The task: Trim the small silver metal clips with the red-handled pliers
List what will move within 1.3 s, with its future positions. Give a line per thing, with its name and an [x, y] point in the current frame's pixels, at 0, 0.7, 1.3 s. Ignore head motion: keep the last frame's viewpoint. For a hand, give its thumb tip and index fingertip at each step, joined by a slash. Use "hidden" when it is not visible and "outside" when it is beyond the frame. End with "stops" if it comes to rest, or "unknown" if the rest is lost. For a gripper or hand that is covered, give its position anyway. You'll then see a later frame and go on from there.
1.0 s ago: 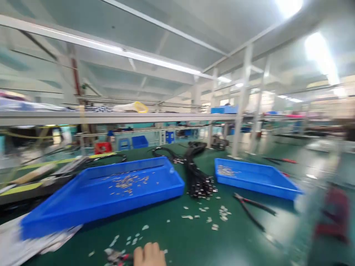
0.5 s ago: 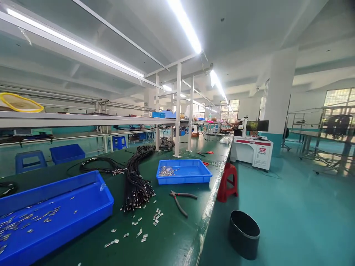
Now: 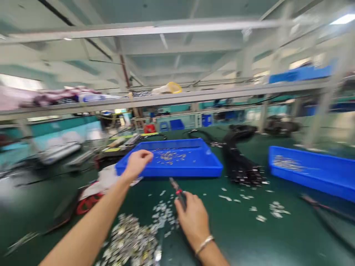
red-and-black handled pliers: [180, 194] [178, 201] [175, 204]
left hand: [154, 160]/[151, 163] [142, 228]/[146, 230] [147, 243]/[147, 238]
right hand: [177, 203]/[182, 196] [174, 207]/[180, 202] [172, 211]/[179, 204]

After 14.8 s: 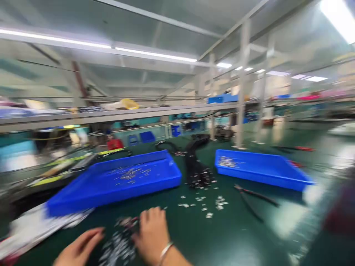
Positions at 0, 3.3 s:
left hand: [108, 231]/[107, 234] [72, 264]/outside

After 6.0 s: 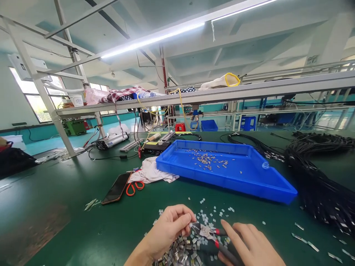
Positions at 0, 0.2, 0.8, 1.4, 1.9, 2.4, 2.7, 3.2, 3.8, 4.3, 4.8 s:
red-and-black handled pliers: hidden [216, 241] [215, 246] [213, 244] [213, 246] [212, 246] stops
small silver metal clip: [192, 222] [193, 225] [194, 232] [193, 227] [192, 230] [192, 231] [194, 233] [193, 232] [192, 228] [193, 231] [193, 232]
left hand: [193, 214]/[195, 221] [194, 218]/[196, 224] [195, 229]/[198, 234] [192, 226]/[197, 229] [191, 228]/[198, 231] [192, 231]/[199, 235] [192, 232]/[199, 236] [192, 230]/[198, 235] [191, 227]/[198, 230] [190, 228]/[199, 233] [191, 230]/[199, 236]

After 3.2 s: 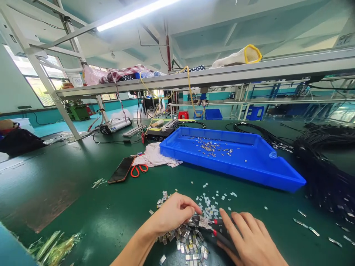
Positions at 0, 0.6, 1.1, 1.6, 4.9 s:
red-and-black handled pliers: [215, 228] [215, 225] [216, 227] [216, 227] [215, 213]
right hand: [224, 236]/[221, 211] [223, 236]/[221, 211] [224, 236]/[223, 210] [226, 234]/[222, 210] [212, 224]/[223, 205]

